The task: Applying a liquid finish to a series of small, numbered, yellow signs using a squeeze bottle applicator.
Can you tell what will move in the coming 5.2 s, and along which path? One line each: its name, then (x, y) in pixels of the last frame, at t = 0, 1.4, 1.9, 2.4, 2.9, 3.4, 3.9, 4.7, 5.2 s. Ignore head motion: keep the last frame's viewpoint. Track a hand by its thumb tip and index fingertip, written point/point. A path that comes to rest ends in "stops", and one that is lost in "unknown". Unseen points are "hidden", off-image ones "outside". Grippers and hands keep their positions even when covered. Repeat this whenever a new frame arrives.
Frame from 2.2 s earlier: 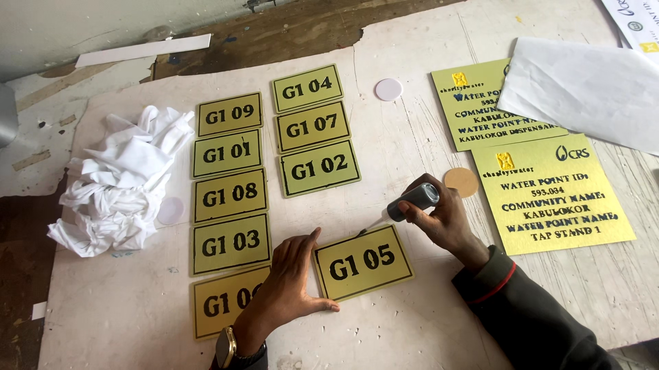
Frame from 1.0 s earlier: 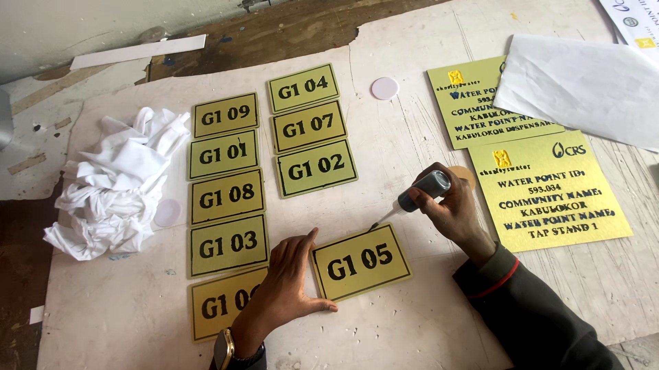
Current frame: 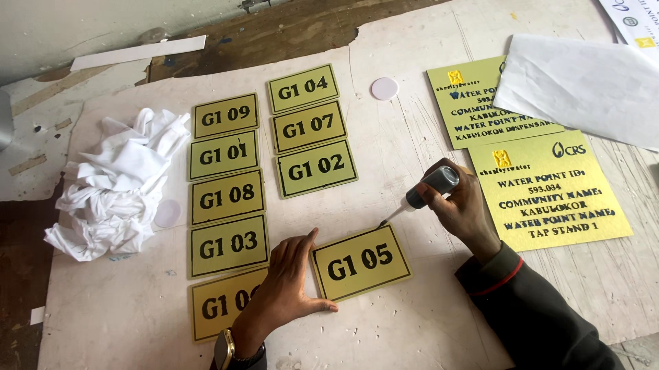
dark squeeze bottle applicator: (430, 188) (443, 185) (444, 188) (443, 191) (442, 197) (440, 203) (439, 205) (434, 214) (434, 214)
right hand: (418, 184)/(428, 195) (431, 183)/(445, 186) (431, 183)/(445, 189) (428, 190)/(442, 195) (425, 196)/(440, 200) (423, 206)/(440, 206) (421, 210)/(436, 209) (415, 219)/(429, 217) (417, 220)/(430, 217)

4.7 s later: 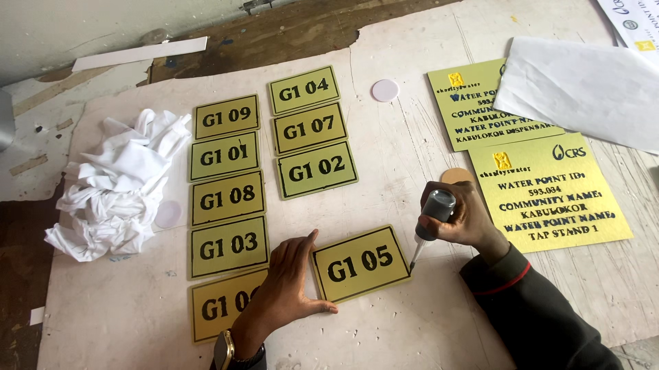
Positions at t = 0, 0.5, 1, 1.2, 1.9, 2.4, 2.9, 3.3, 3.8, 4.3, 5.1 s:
dark squeeze bottle applicator: (435, 215) (435, 215) (432, 218) (431, 218) (426, 222) (424, 222) (421, 224) (419, 226) stops
left hand: (339, 315)/(317, 231) (339, 314)/(317, 230) (339, 314)/(317, 231) (340, 314)/(317, 231) (339, 314)/(317, 232) (339, 315)/(322, 243) (339, 315)/(323, 245) (338, 315)/(321, 239) stops
right hand: (416, 220)/(430, 218) (417, 221)/(431, 218) (413, 221)/(426, 221) (413, 223)/(424, 221) (406, 226)/(421, 224) (404, 226)/(417, 224) (401, 229)/(415, 227) (399, 230)/(411, 227) (397, 230)/(408, 229) stops

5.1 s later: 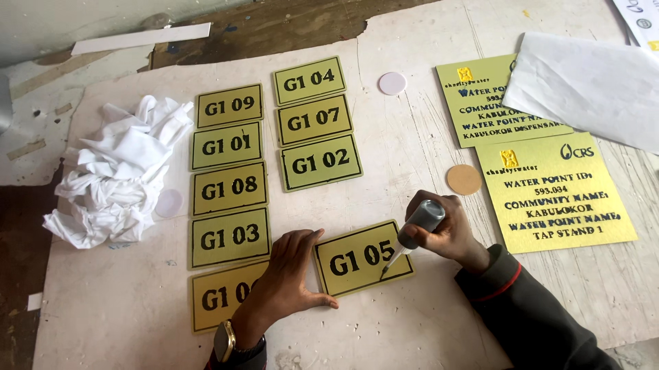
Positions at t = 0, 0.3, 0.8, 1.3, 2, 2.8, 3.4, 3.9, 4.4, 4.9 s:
dark squeeze bottle applicator: (421, 223) (447, 214) (452, 286) (426, 296) (424, 293) (421, 291) (429, 290) (438, 292) (446, 291) (455, 288)
right hand: (403, 226)/(409, 225) (442, 212)/(437, 213) (451, 280)/(449, 278) (417, 292)/(420, 289) (416, 288)/(419, 289) (414, 289)/(417, 286) (422, 286)/(425, 288) (431, 287)/(433, 290) (440, 289)/(442, 288) (448, 287)/(451, 283)

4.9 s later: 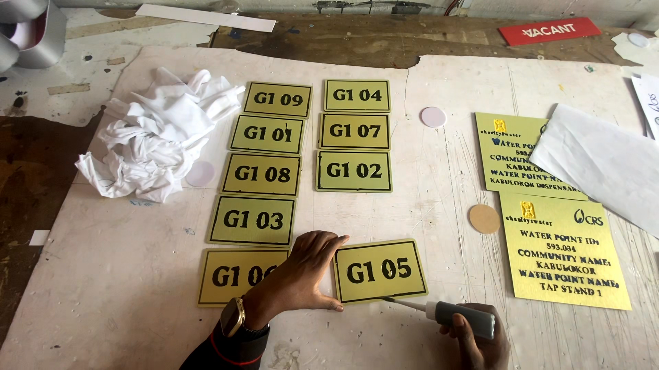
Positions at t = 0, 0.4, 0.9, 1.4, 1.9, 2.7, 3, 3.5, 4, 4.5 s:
dark squeeze bottle applicator: (461, 318) (470, 318) (477, 319) (487, 321) (485, 289) (389, 240) (387, 246) stops
right hand: (456, 315)/(457, 313) (464, 313)/(462, 316) (472, 314)/(470, 317) (481, 317)/(481, 316) (489, 282)/(475, 286) (379, 236)/(384, 241) (373, 243)/(381, 246) (373, 247)/(381, 246) (374, 248)/(382, 245) (376, 246)/(384, 240)

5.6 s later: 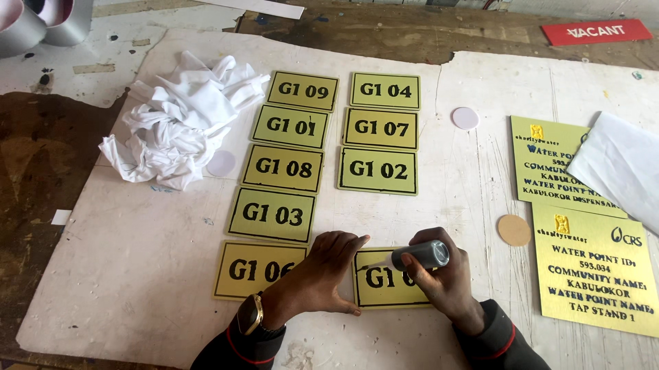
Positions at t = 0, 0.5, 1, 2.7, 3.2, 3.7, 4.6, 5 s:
yellow G1 05 sign: (398, 277) (398, 277) (398, 277) (398, 277) (400, 273) (402, 272) (393, 247) (388, 230)
dark squeeze bottle applicator: (418, 257) (437, 242) (474, 216) (483, 209) (471, 243) (491, 271) (484, 273) (482, 272)
left hand: (359, 320)/(367, 240) (359, 320)/(368, 238) (361, 300)/(363, 234) unknown
right hand: (402, 257)/(413, 246) (429, 237)/(430, 237) (481, 205)/(467, 212) (496, 203)/(480, 199) (465, 253)/(474, 226) (475, 273)/(473, 257) (465, 279)/(469, 258) (462, 283)/(469, 259)

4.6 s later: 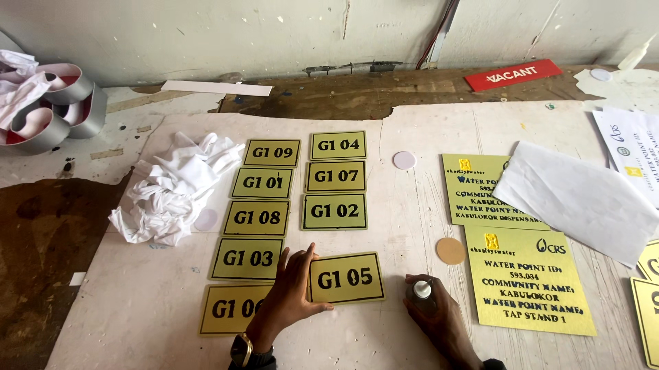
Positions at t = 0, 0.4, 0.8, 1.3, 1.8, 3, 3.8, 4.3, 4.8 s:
yellow G1 05 sign: (345, 279) (340, 264) (337, 257) (335, 255) stops
dark squeeze bottle applicator: (421, 293) (422, 292) (423, 292) (423, 293) (423, 293) (423, 292) (423, 292) (428, 289) (407, 259)
left hand: (334, 312)/(313, 244) (326, 294)/(308, 229) (324, 286)/(306, 225) (322, 280)/(304, 225) (321, 278)/(301, 224) stops
right hand: (406, 300)/(409, 281) (407, 304)/(411, 282) (410, 296)/(410, 282) (407, 305)/(411, 282) (407, 307)/(413, 279) (410, 297)/(409, 283) (410, 298)/(409, 283) (410, 294)/(412, 279) (393, 267)/(400, 250)

